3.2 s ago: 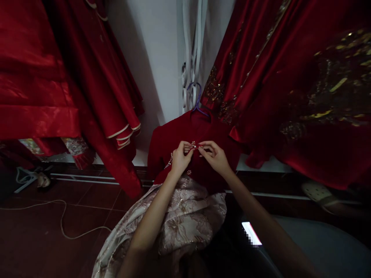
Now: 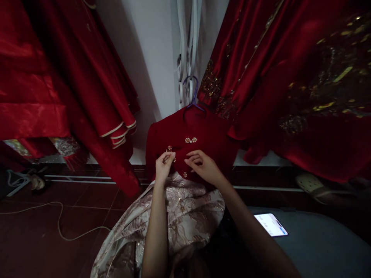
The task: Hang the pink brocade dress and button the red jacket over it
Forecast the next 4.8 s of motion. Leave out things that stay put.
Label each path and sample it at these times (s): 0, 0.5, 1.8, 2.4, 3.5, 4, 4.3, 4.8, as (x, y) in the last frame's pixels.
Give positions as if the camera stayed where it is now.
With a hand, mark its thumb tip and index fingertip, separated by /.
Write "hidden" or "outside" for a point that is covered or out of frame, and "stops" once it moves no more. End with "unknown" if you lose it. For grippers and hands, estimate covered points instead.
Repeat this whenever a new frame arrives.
left hand: (175, 155)/(175, 155) (175, 157)/(171, 152) (170, 157)/(170, 152) (171, 173)/(166, 167) (181, 174)/(180, 170) (182, 178)/(185, 174) (183, 178)/(187, 173) (187, 172)/(182, 170)
right hand: (187, 162)/(189, 157) (184, 164)/(188, 157) (184, 156)/(179, 153) (184, 174)/(184, 169) (193, 164)/(193, 162) (199, 159)/(200, 156) (192, 170)/(190, 168) (187, 168)/(185, 165)

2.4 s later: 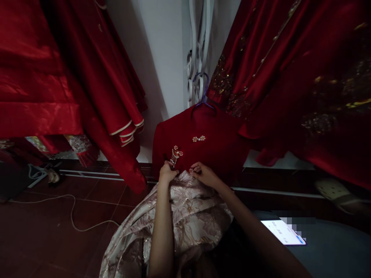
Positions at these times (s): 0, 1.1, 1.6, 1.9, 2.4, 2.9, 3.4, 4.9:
left hand: (178, 172)/(173, 166) (188, 174)/(188, 169) (190, 178)/(193, 174) (190, 177)/(195, 173) (195, 172)/(190, 170) (191, 172)/(190, 171) (193, 175)/(187, 170) (179, 154)/(182, 152)
right hand: (192, 174)/(192, 168) (201, 164)/(201, 162) (208, 159)/(209, 155) (200, 170)/(198, 168) (195, 168)/(193, 165) (195, 168)/(191, 166) (207, 158)/(203, 156) (205, 179)/(201, 177)

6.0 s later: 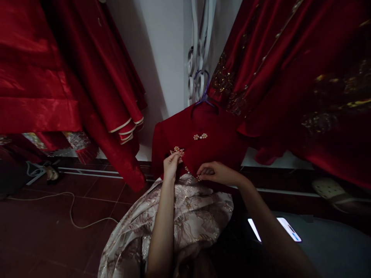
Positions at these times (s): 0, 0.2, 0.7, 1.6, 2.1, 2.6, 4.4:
red jacket with jeweled buttons: (199, 144) (199, 143) (201, 144) (202, 145) (203, 148) (201, 151) (159, 157)
pink brocade dress: (181, 216) (181, 216) (181, 216) (181, 216) (181, 216) (181, 216) (185, 196)
left hand: (180, 153)/(182, 151) (179, 153)/(181, 151) (194, 142)/(194, 143) (203, 140)/(203, 138) (205, 138)/(205, 139) (199, 141)/(206, 141) (161, 141)/(161, 143)
right hand: (202, 179)/(198, 177) (191, 173)/(191, 171) (190, 172)/(193, 167) (208, 181)/(210, 175) (224, 145)/(224, 140) (208, 113)/(209, 105) (248, 121)/(245, 126)

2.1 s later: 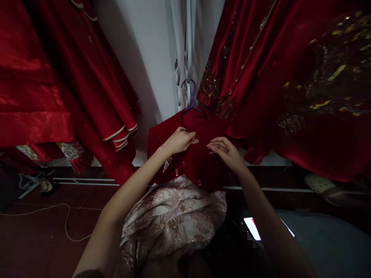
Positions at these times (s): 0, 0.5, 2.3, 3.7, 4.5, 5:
red jacket with jeweled buttons: (193, 151) (192, 154) (153, 162) (162, 160) stops
pink brocade dress: (174, 218) (174, 218) (178, 199) (180, 204) stops
purple wire hanger: (191, 105) (191, 105) (191, 105) (191, 105) (191, 105) (193, 125)
left hand: (195, 142)/(195, 143) (190, 145)/(196, 144) (155, 146)/(155, 148) (202, 156)/(199, 155) (197, 165)/(195, 163) (198, 165)/(193, 165)
right hand: (212, 147)/(212, 143) (194, 118)/(196, 111) (233, 124)/(231, 128) (214, 150)/(214, 153) (253, 141)/(250, 146) (246, 131)/(244, 134)

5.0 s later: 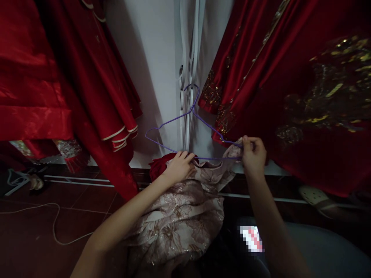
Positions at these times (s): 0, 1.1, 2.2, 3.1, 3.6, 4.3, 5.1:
red jacket with jeweled buttons: (159, 166) (160, 167) (156, 169) (156, 169) (155, 166) (167, 156) (167, 155)
pink brocade dress: (179, 210) (179, 211) (182, 204) (178, 205) (179, 202) (180, 211) (175, 224)
purple wire hanger: (193, 130) (191, 131) (197, 125) (195, 126) (195, 125) (196, 126) (192, 110)
left hand: (196, 171)/(192, 170) (200, 169)/(196, 168) (147, 144)/(148, 146) (159, 128)/(161, 129) (156, 157)/(155, 160) (189, 115)/(184, 114) (177, 127)/(173, 130)
right hand: (245, 139)/(243, 142) (233, 132)/(231, 134) (231, 124)/(229, 127) (228, 126)/(226, 129) (227, 126)/(226, 130) (224, 128)/(225, 136) (197, 129)/(202, 132)

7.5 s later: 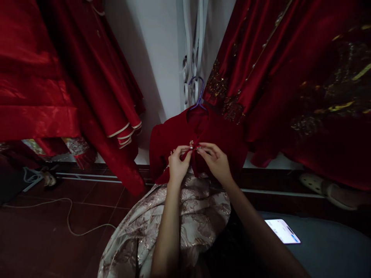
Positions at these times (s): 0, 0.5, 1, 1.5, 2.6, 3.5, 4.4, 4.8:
left hand: (191, 152)/(191, 149) (194, 155)/(198, 151) (196, 153)/(198, 150) (200, 156)/(200, 151) (196, 159)/(196, 145) (191, 167)/(187, 172) (188, 158)/(194, 152) (188, 161)/(187, 154)
right hand: (201, 152)/(201, 145) (203, 152)/(201, 145) (204, 152)/(202, 146) (204, 153)/(203, 146) (206, 153)/(208, 142) (200, 165)/(200, 165) (197, 160)/(196, 155) (194, 161)/(193, 156)

